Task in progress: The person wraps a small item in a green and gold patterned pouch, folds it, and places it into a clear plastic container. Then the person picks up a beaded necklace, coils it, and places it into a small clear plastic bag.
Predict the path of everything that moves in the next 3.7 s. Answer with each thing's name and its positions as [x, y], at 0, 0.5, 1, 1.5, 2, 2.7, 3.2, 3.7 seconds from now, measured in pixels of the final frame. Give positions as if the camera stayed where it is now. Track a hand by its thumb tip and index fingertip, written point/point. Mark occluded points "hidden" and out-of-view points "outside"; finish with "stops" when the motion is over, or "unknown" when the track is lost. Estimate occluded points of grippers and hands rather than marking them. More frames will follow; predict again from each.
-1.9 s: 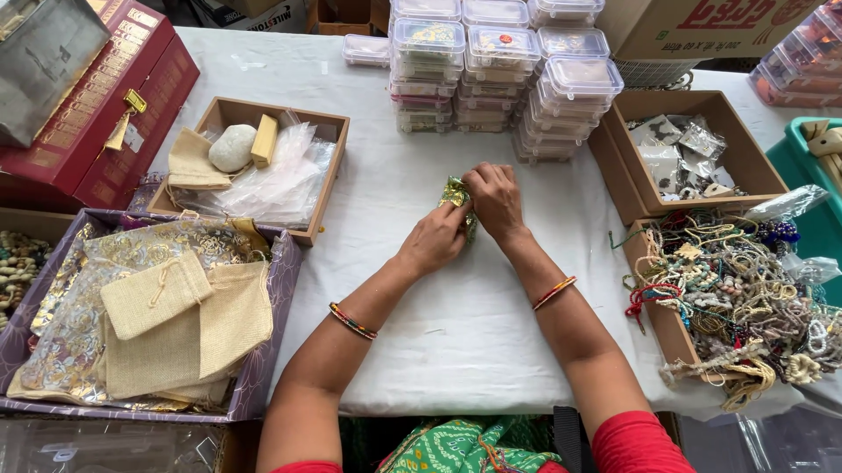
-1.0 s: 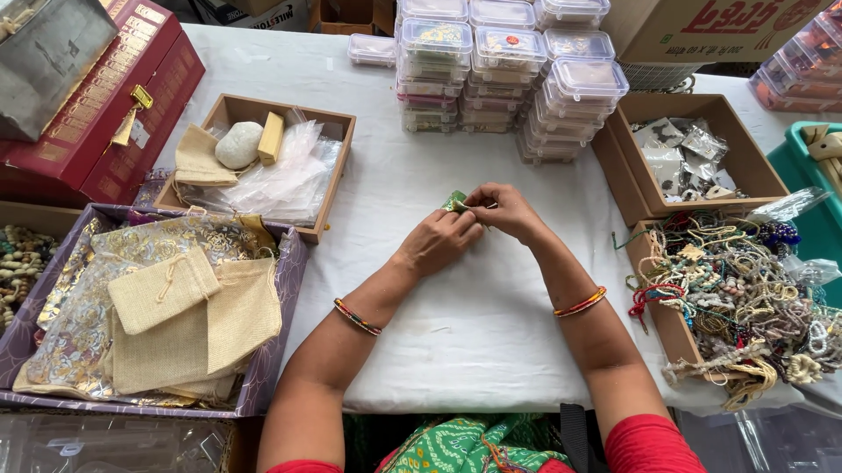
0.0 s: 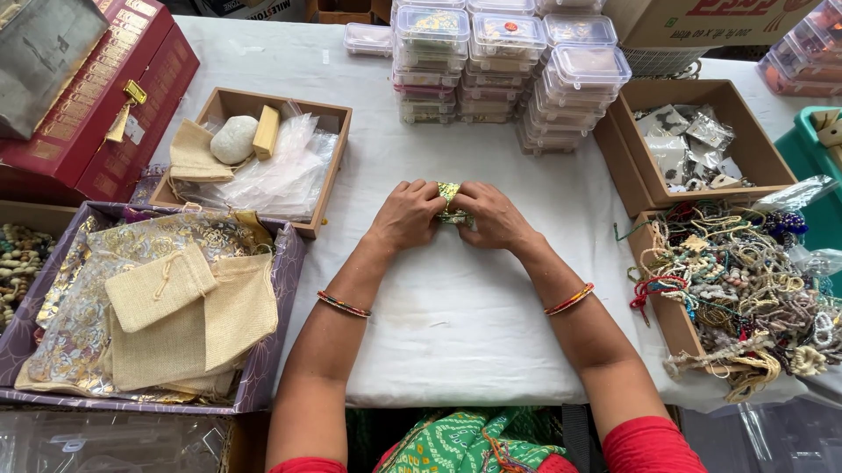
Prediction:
left hand: [432, 215]/[437, 207] [438, 194]/[439, 187] [445, 201]/[442, 190] [440, 206]/[442, 195] [442, 203]/[440, 199] [441, 199]/[438, 197] [436, 187]/[435, 178] [438, 191]/[438, 189]
right hand: [461, 224]/[454, 206] [463, 195]/[455, 186] [457, 198]/[451, 187] [447, 207]/[448, 194] [452, 204]/[452, 192] [457, 202]/[460, 197] [464, 189]/[466, 185] [448, 198]/[453, 194]

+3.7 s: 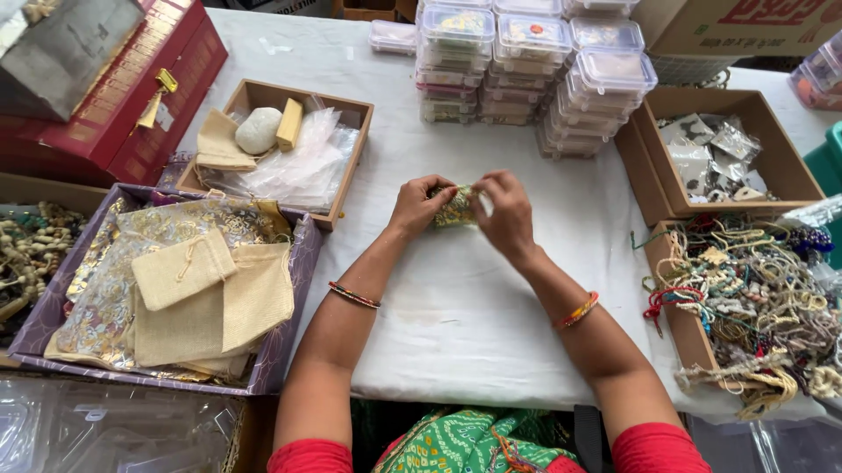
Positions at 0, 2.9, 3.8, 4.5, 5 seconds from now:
green and gold patterned pouch: [455, 208] [457, 198] [462, 193] [522, 140] [465, 190]
clear plastic container with lid: hidden hidden outside [478, 170] [475, 172]
right hand: [465, 198]/[471, 194] [478, 200]/[464, 200] [479, 198]/[468, 195] [528, 154]/[534, 146] [482, 194]/[475, 184]

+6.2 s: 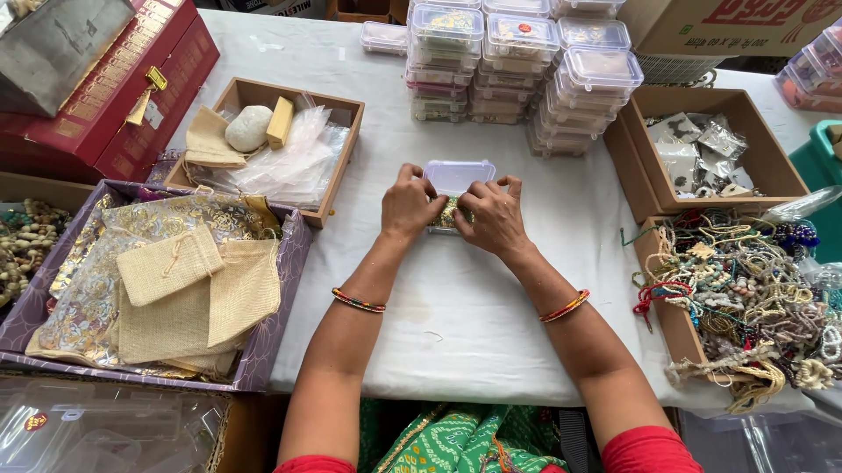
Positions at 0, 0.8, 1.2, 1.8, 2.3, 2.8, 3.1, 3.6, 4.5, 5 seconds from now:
green and gold patterned pouch: [449, 213] [444, 201] [444, 199] [442, 194] [443, 196] [449, 192] [460, 173] [589, 40] hidden hidden
clear plastic container with lid: [454, 204] [444, 204] [446, 199] [443, 191] [443, 192] [449, 191] [461, 172] [586, 37] [586, 27] [586, 27]
left hand: [444, 198]/[431, 195] [436, 215]/[429, 185] [432, 236]/[436, 190] [431, 192]/[431, 176] [435, 191]/[437, 173] [440, 201]/[434, 181] [443, 192]/[425, 160] [435, 184]/[430, 181] [432, 190]/[430, 188] [428, 188]/[424, 187]
right hand: [456, 212]/[464, 210] [447, 219]/[465, 169] [457, 224]/[457, 190] [461, 206]/[473, 162] [462, 200]/[458, 177] [464, 199]/[461, 175] [487, 180]/[485, 158] [617, 47]/[618, 27] [729, 111]/[746, 84] [787, 285]/[790, 271]

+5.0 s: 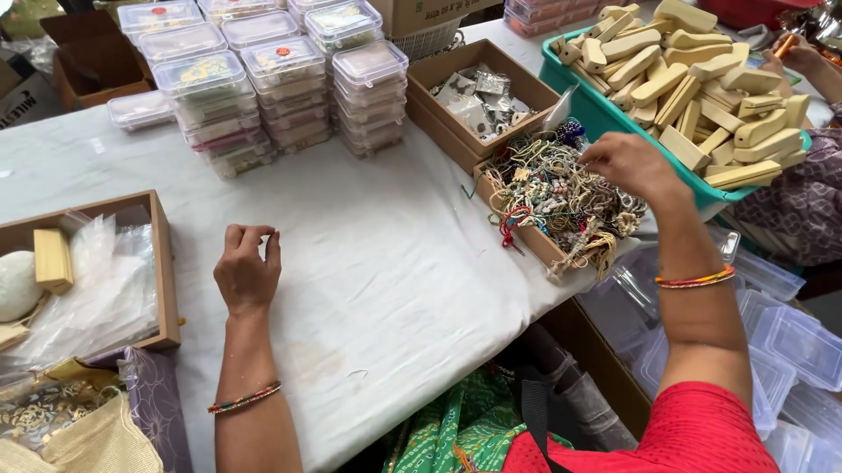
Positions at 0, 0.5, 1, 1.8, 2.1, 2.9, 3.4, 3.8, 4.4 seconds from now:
brown and white beaded necklace: hidden [565, 181] [553, 89] [337, 263] [334, 264] [296, 251] [294, 231] [285, 213] [294, 199]
left hand: [273, 233]/[269, 234] [271, 235]/[267, 236] [273, 237]/[268, 237] [276, 241]/[270, 240] [336, 267]/[309, 258] [259, 243]/[229, 240] [251, 219]/[237, 208] [227, 224]/[199, 208] [181, 221]/[168, 204]
right hand: [583, 170]/[580, 159] [579, 142]/[581, 137] outside [437, 191]/[423, 178] [468, 143]/[466, 140] [324, 231]/[315, 217] [347, 161]/[347, 162] [354, 154]/[359, 143] [377, 147]/[387, 137]

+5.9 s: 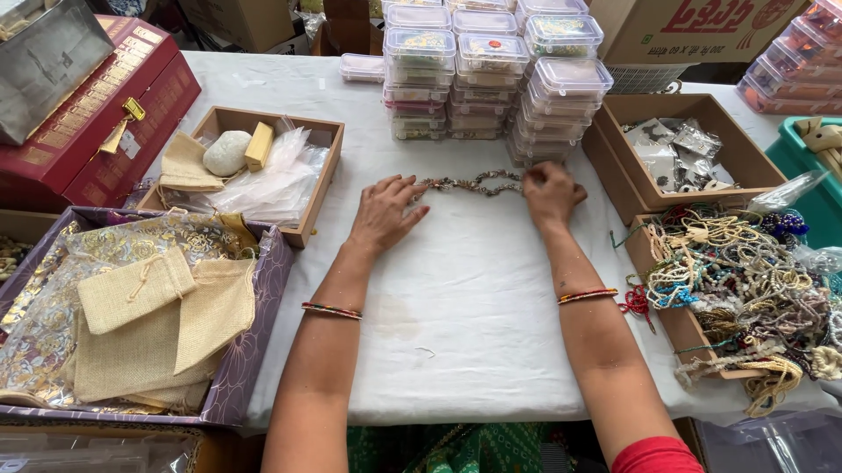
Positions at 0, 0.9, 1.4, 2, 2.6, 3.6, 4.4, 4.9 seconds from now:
brown and white beaded necklace: [463, 185] [458, 199] [466, 197] [466, 195] [480, 196] [458, 197] stops
left hand: [425, 207]/[420, 187] [394, 204]/[381, 188] [431, 213]/[423, 178] [423, 211]/[418, 183] [421, 207]/[415, 177] [395, 204]/[392, 191] [406, 206]/[403, 201] [387, 199]/[374, 189]
right hand: [533, 175]/[534, 173] [540, 188]/[541, 187] [484, 183]/[493, 159] [512, 184]/[524, 171] [438, 219]/[446, 176] [528, 184]/[525, 179] [542, 194]/[534, 188] [529, 190]/[526, 185]

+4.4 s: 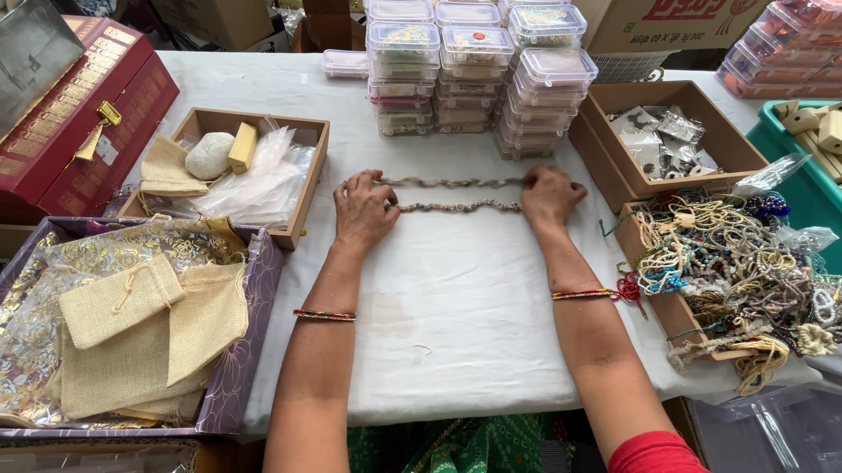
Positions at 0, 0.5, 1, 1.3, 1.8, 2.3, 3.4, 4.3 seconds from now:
brown and white beaded necklace: [453, 194] [447, 195] [443, 197] [479, 198] [468, 206] [467, 213] [474, 202] [440, 202]
left hand: [395, 207]/[392, 202] [375, 200]/[361, 190] [376, 194]/[358, 178] [411, 191]/[410, 192] [408, 177]/[422, 171] [425, 200]/[435, 203] [431, 185]/[431, 192] [434, 200]/[444, 174]
right hand: [532, 189]/[524, 184] [518, 186]/[515, 180] [520, 185]/[522, 175] [434, 215]/[436, 177] [432, 204]/[435, 198] [442, 205]/[448, 199] [445, 199]/[455, 188] [440, 208]/[443, 190]

